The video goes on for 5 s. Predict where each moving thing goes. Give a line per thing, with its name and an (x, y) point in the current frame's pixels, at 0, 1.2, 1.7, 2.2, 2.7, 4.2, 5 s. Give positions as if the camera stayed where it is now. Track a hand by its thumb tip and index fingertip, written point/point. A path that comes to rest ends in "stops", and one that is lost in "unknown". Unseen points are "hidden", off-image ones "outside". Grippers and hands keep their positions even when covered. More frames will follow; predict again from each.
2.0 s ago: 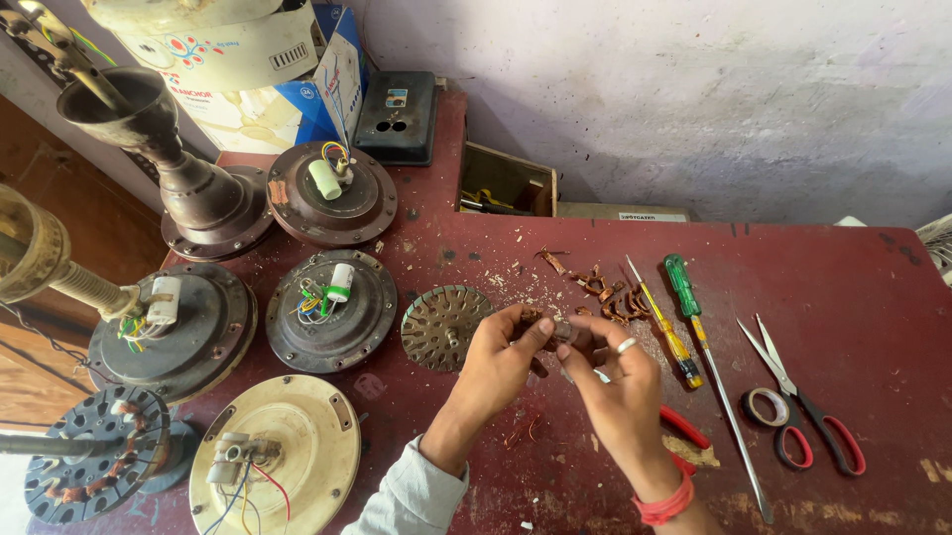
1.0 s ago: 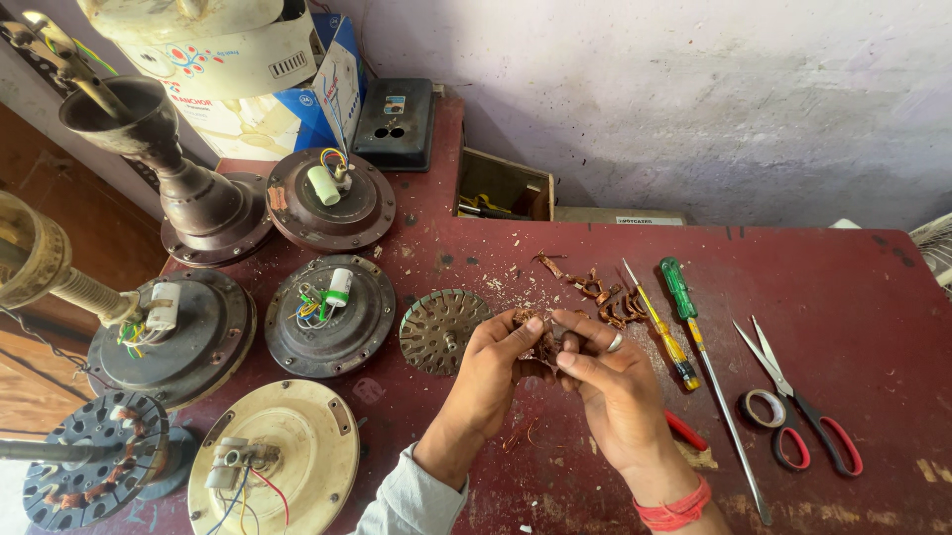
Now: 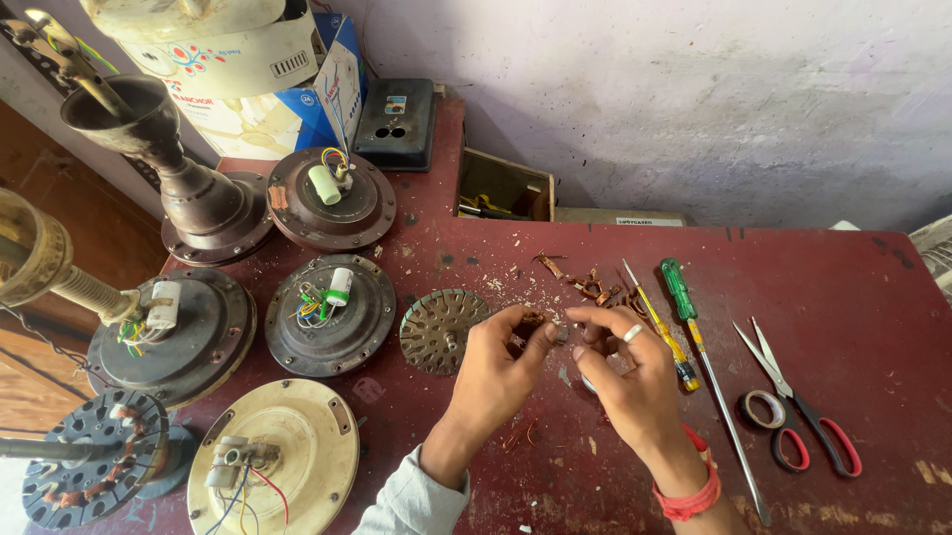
left hand: (551, 330)/(548, 337) (540, 322)/(543, 333) (539, 325)/(545, 334) (531, 319)/(544, 327) (524, 311)/(537, 320) (528, 324)/(548, 326) (529, 325)/(540, 336)
right hand: (582, 354)/(572, 319) (562, 366)/(555, 333) (570, 359)/(556, 325) (590, 349)/(553, 325) (555, 368)/(544, 320) (547, 343)/(552, 313) (557, 346)/(557, 332)

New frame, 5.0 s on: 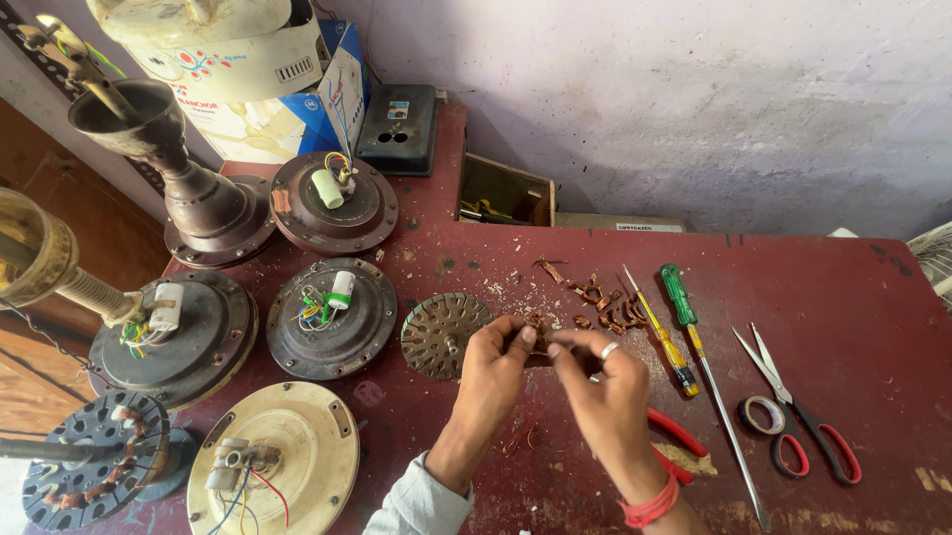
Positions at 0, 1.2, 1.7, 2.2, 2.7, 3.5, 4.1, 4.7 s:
left hand: (529, 330)/(540, 340) (539, 334)/(546, 337) (541, 333)/(550, 337) (538, 332)/(548, 339) (529, 326)/(543, 331) (549, 358)/(552, 325) (549, 341)/(556, 336) (548, 336)/(552, 330)
right hand: (558, 351)/(557, 336) (559, 349)/(561, 346) (557, 344)/(559, 335) (552, 353)/(552, 352) (545, 360)/(550, 341) (566, 345)/(562, 339) (563, 354)/(562, 362) (560, 350)/(556, 341)

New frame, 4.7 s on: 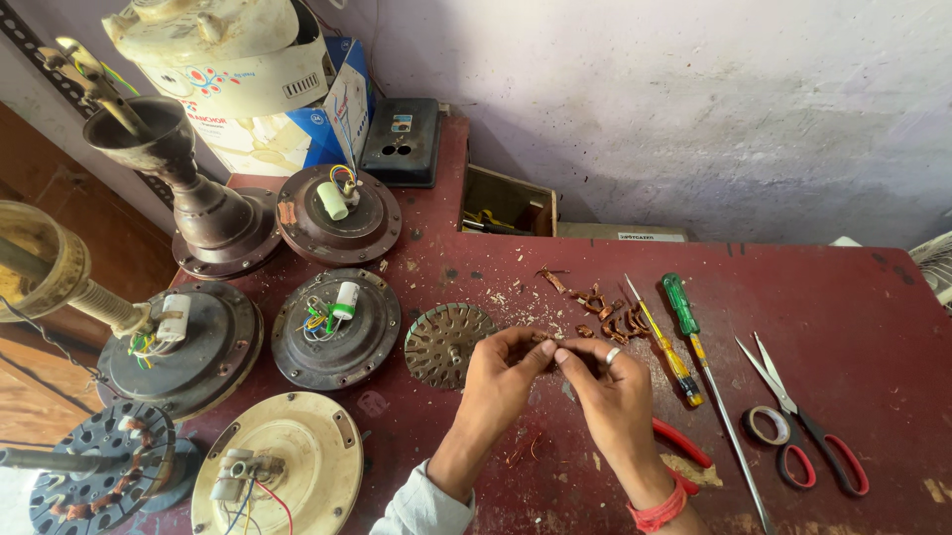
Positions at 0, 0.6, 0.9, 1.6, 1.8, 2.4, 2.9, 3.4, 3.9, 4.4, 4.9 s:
left hand: (551, 345)/(555, 339) (553, 352)/(552, 348) (552, 348)/(559, 351) (566, 365)/(564, 347) (555, 355)/(556, 351) (546, 349)/(548, 349) stops

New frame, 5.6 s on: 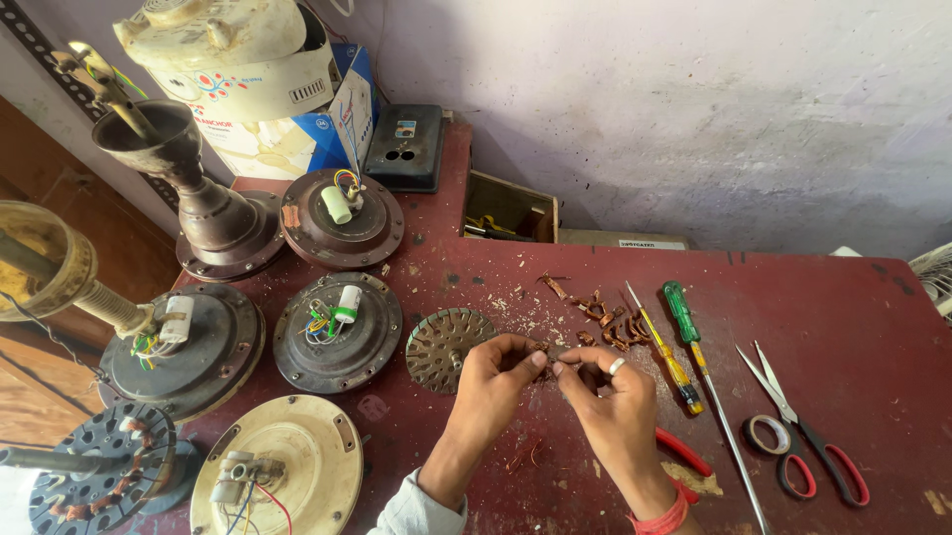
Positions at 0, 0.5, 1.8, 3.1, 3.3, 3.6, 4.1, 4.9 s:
small bundle of copper wire: (547, 363) (536, 359) (545, 357) (543, 346) (545, 347) stops
left hand: (541, 355)/(542, 358) (533, 347)/(536, 350) (544, 359)/(540, 351) (542, 352)/(537, 329) (543, 354)/(534, 322) (544, 353)/(539, 322) (553, 360)/(552, 335) (544, 343)/(544, 332)
right hand: (561, 371)/(560, 357) (558, 381)/(552, 378) (560, 370)/(560, 346) (557, 359)/(554, 340) (558, 361)/(558, 342) (566, 358)/(566, 342) (571, 355)/(570, 344) (564, 364)/(565, 334)

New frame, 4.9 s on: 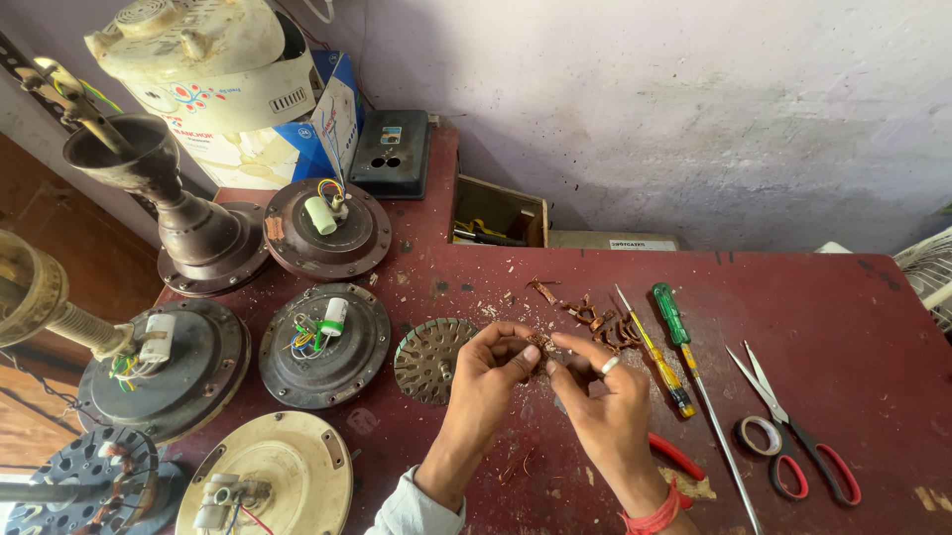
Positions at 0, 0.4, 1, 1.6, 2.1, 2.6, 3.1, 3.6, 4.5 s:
right hand: (555, 371)/(556, 341) (554, 368)/(554, 343) (560, 366)/(557, 352) (551, 370)/(549, 369) (554, 361)/(552, 349) (558, 367)/(556, 372) (555, 370)/(552, 346) (557, 360)/(554, 352) (555, 367)/(551, 365)

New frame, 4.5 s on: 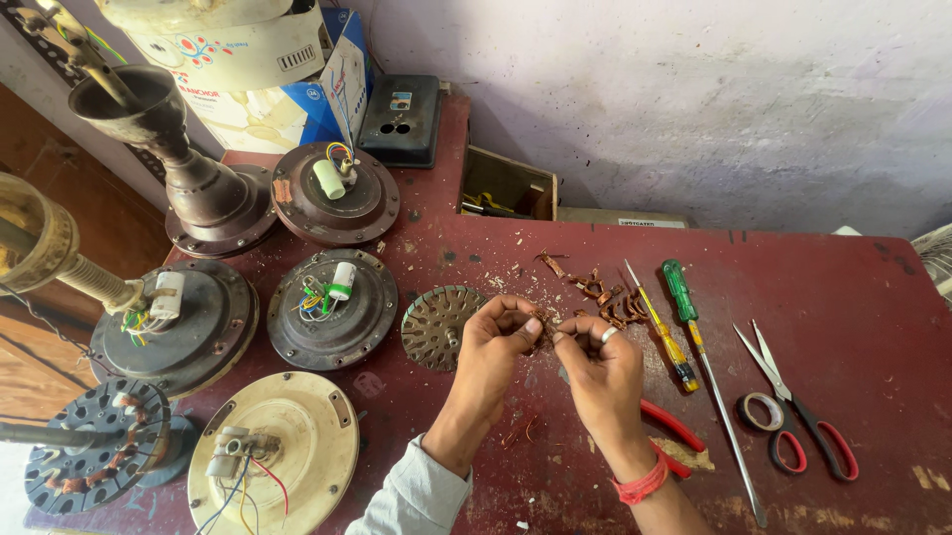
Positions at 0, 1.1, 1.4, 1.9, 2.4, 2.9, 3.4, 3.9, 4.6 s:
small bundle of copper wire: (546, 327) (557, 321) (550, 325) (552, 324) (548, 327) (548, 340) (589, 328) (593, 335) (599, 344)
left hand: (536, 322)/(536, 312) (548, 323)/(553, 310) (544, 318)/(552, 317) (544, 322)/(551, 312) (538, 320)/(547, 313) (542, 333)/(544, 322) (510, 332)/(506, 287) (524, 339)/(542, 360) (441, 304)/(425, 280)
right hand: (561, 339)/(556, 337) (563, 328)/(562, 331) (556, 340)/(555, 346) (564, 332)/(559, 325) (562, 339)/(557, 327) (560, 349)/(555, 340) (607, 322)/(618, 303) (580, 315)/(585, 294) (617, 375)/(615, 356)

